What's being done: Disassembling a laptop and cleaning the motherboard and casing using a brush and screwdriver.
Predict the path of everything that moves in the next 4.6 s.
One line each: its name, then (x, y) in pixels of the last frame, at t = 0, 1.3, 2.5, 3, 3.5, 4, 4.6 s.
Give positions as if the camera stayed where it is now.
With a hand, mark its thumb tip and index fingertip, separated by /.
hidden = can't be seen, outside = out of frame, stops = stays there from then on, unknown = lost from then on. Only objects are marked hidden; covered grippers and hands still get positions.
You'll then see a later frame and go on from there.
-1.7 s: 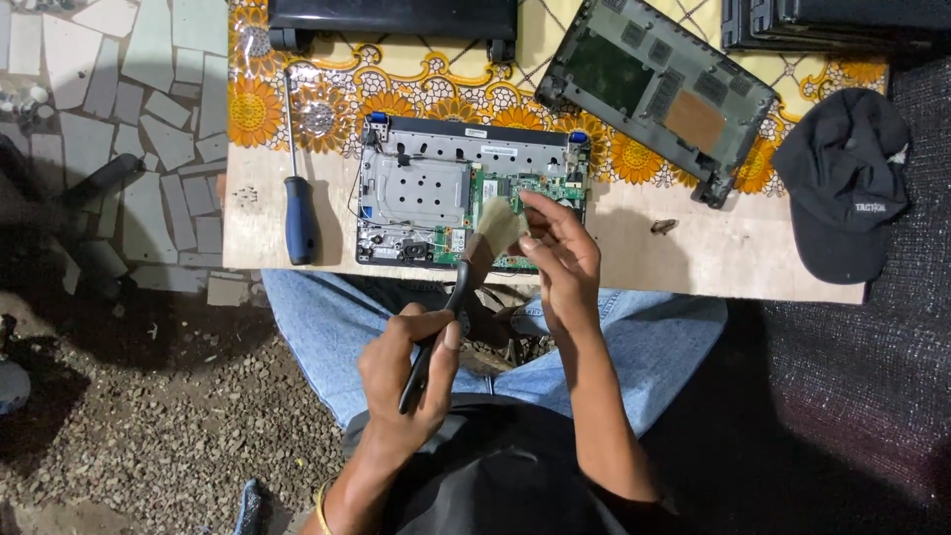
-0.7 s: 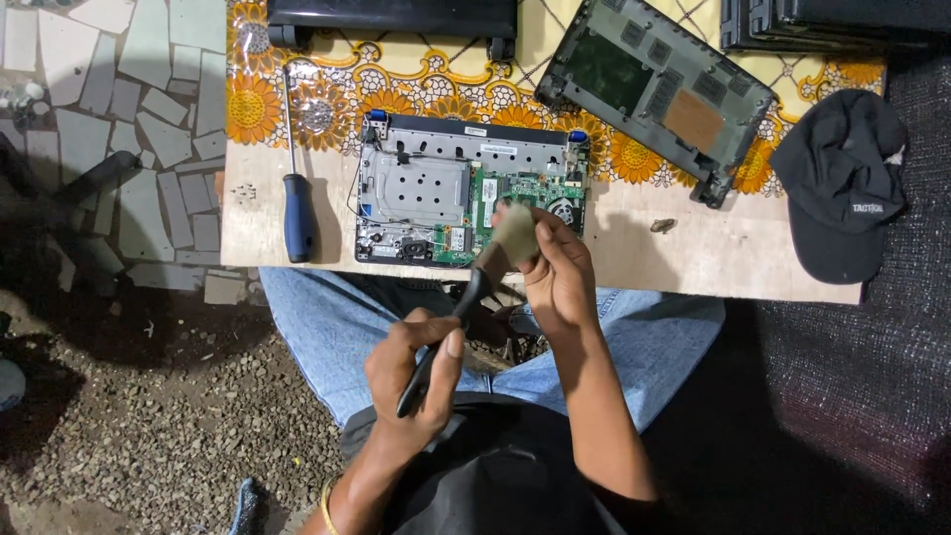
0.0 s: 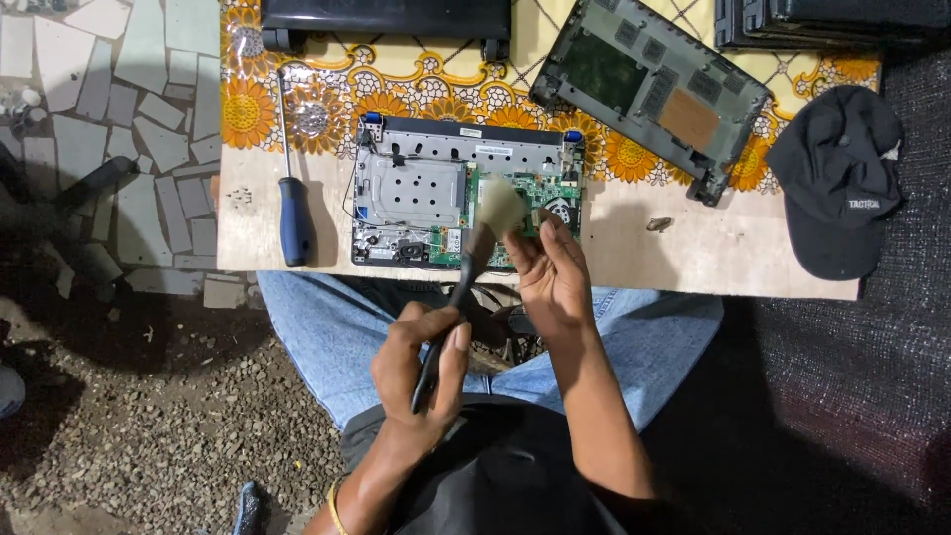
black-handled paintbrush: (467, 278) (445, 270) (476, 271) (476, 274) (491, 298) (486, 289) (483, 283)
left hand: (465, 329)/(453, 320) (438, 319)/(437, 304) (466, 308)/(476, 301) (464, 308)/(474, 303) (488, 330)/(484, 332) (486, 324)/(482, 323) (480, 324)/(478, 317)
right hand: (547, 230)/(536, 209) (548, 239)/(551, 202) (535, 246)/(550, 199) (536, 243)/(547, 194) (540, 248)/(546, 197) (541, 245)/(543, 201) (543, 245)/(540, 205)

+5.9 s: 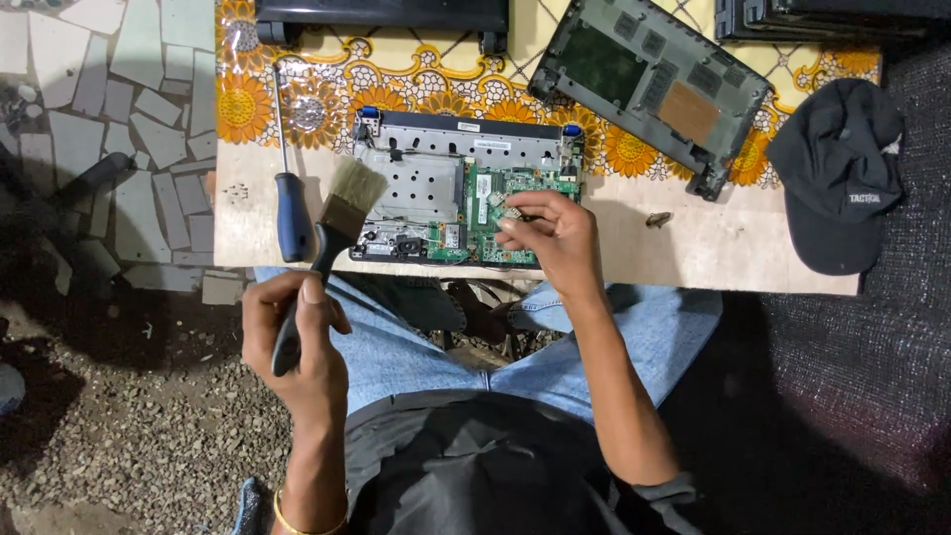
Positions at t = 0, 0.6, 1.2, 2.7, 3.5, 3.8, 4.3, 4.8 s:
black-handled paintbrush: (325, 256) (316, 262) (315, 266) (451, 276) (421, 306) (415, 359) (407, 379) (390, 379)
laptop bottom cover with copper patch: (651, 86) (651, 86) (650, 77) (646, 287) (619, 263) (647, 242) (685, 222) (674, 234)
left hand: (305, 281)/(315, 275) (288, 281)/(301, 278) (287, 294)/(292, 296) (450, 332)/(451, 337) (420, 361)/(422, 369) (413, 417)/(414, 409) (378, 413)/(383, 423) (342, 420)/(345, 417)
right hand: (502, 222)/(510, 201) (605, 190)/(602, 174) (739, 132)/(754, 129) (762, 333)/(766, 294) (755, 301)/(756, 269) (779, 297)/(783, 262) (802, 293)/(814, 250) (782, 314)/(806, 273)

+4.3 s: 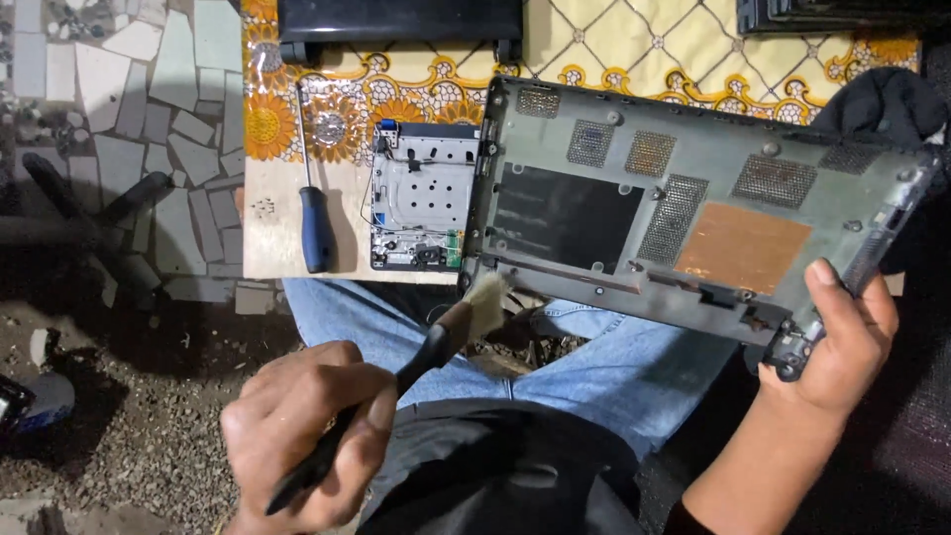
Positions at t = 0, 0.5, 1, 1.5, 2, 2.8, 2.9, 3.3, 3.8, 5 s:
black-handled paintbrush: (412, 372) (398, 374) (584, 396) (570, 351) (593, 327) (593, 402) (597, 403) (611, 427) (597, 387) (450, 261)
laptop bottom cover with copper patch: (691, 215) (678, 228) (572, 235) (543, 236) (498, 272) (526, 242) (528, 238) (541, 225) (544, 242) (617, 229)
left hand: (383, 403)/(389, 414) (352, 412)/(355, 411) (562, 447)/(564, 431) (576, 421)/(566, 404) (581, 403)/(578, 361) (568, 452)/(578, 436) (578, 461)/(583, 440) (598, 486)/(582, 484) (599, 479)/(584, 427) (468, 326)/(447, 287)
right hand: (822, 283)/(831, 239) (801, 306)/(824, 263) (713, 302)/(715, 292) (698, 286)/(683, 267) (691, 283)/(656, 278) (710, 277)/(685, 250) (712, 274)/(684, 266) (732, 268)/(685, 263) (737, 280)/(698, 275) (787, 282)/(752, 257)

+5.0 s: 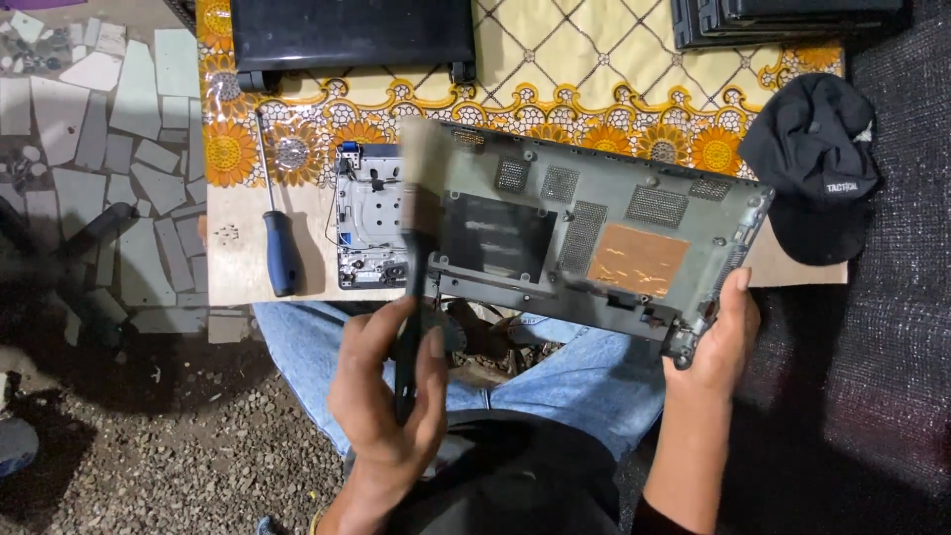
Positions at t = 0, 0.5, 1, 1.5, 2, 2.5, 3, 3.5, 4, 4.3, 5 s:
black-handled paintbrush: (415, 275) (413, 265) (389, 330) (375, 325) (372, 356) (384, 333) (343, 289) (419, 388) (421, 321) (423, 401) (403, 327)
laptop bottom cover with copper patch: (582, 235) (583, 242) (577, 255) (557, 263) (550, 271) (569, 257) (555, 281) (593, 274) (591, 286) (602, 279) (612, 237)
left hand: (437, 338)/(412, 301) (414, 313)/(412, 295) (382, 375)/(390, 358) (372, 379)/(374, 362) (363, 393)/(370, 389) (376, 408)/(378, 382) (347, 354)/(345, 337) (400, 427)/(403, 428) (421, 368)/(418, 365) (408, 416)/(401, 426) (382, 372)/(382, 341)
right hand: (745, 278)/(712, 256) (744, 282)/(713, 271) (733, 287)/(703, 278) (711, 283)/(685, 287) (707, 290)/(678, 295) (726, 278)/(703, 272) (707, 282)/(682, 277) (740, 282)/(721, 278) (747, 288)/(725, 280) (759, 291)/(738, 288) (735, 298)/(731, 280)

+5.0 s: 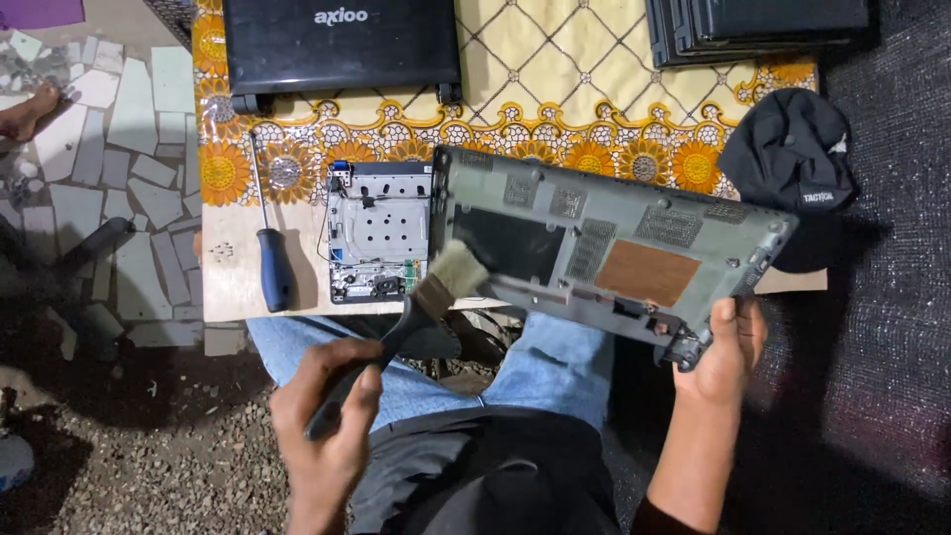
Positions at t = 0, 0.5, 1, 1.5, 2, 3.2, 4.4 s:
black-handled paintbrush: (397, 336) (510, 352) (495, 296) (560, 324) (586, 393) (540, 376) (522, 389)
laptop bottom cover with copper patch: (602, 247) (582, 206) (559, 177) (541, 163) (560, 181) (605, 167) (610, 146)
left hand: (375, 381)/(375, 350) (489, 408)/(498, 388) (514, 370)/(505, 339) (564, 406)/(571, 379) (606, 453)/(599, 451) (526, 427)/(540, 393) (531, 439)/(533, 421)
right hand: (721, 306)/(717, 288) (693, 285)/(694, 244) (683, 259)/(667, 219) (679, 262)/(662, 231) (697, 283)/(685, 234) (611, 287)/(585, 270) (561, 302)/(524, 288)

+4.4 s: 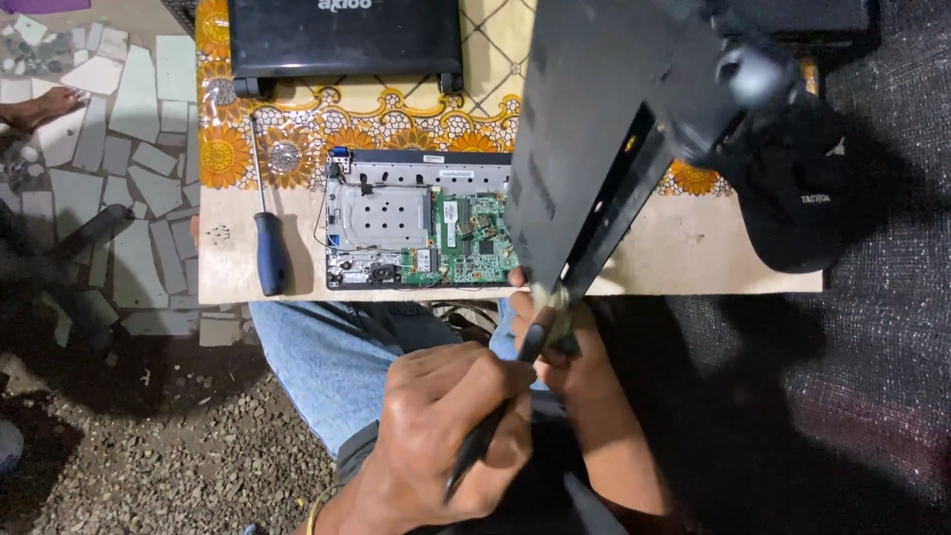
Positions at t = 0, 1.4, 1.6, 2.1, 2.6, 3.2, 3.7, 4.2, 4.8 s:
black-handled paintbrush: (519, 369) (485, 399) (512, 373) (523, 333) (616, 336) (348, 337) (301, 340) (300, 352) (306, 339)
laptop bottom cover with copper patch: (609, 141) (679, 125) (548, 162) (650, 129) (579, 159) (704, 158) (685, 161) (567, 184) (578, 172)
left hand: (527, 417)/(529, 400) (470, 453)/(477, 434) (522, 420)/(521, 402) (506, 414)/(505, 364) (568, 401)/(590, 351) (282, 379)/(311, 354) (238, 379)/(264, 351) (213, 366)/(268, 347) (221, 350)/(277, 337)
right hand: (558, 295)/(522, 281) (564, 293)/(524, 247) (565, 243)/(545, 246) (556, 304)/(503, 275) (498, 316)/(474, 309) (569, 293)/(536, 286) (540, 303)/(512, 303) (598, 267)/(579, 269) (693, 256)/(697, 224)

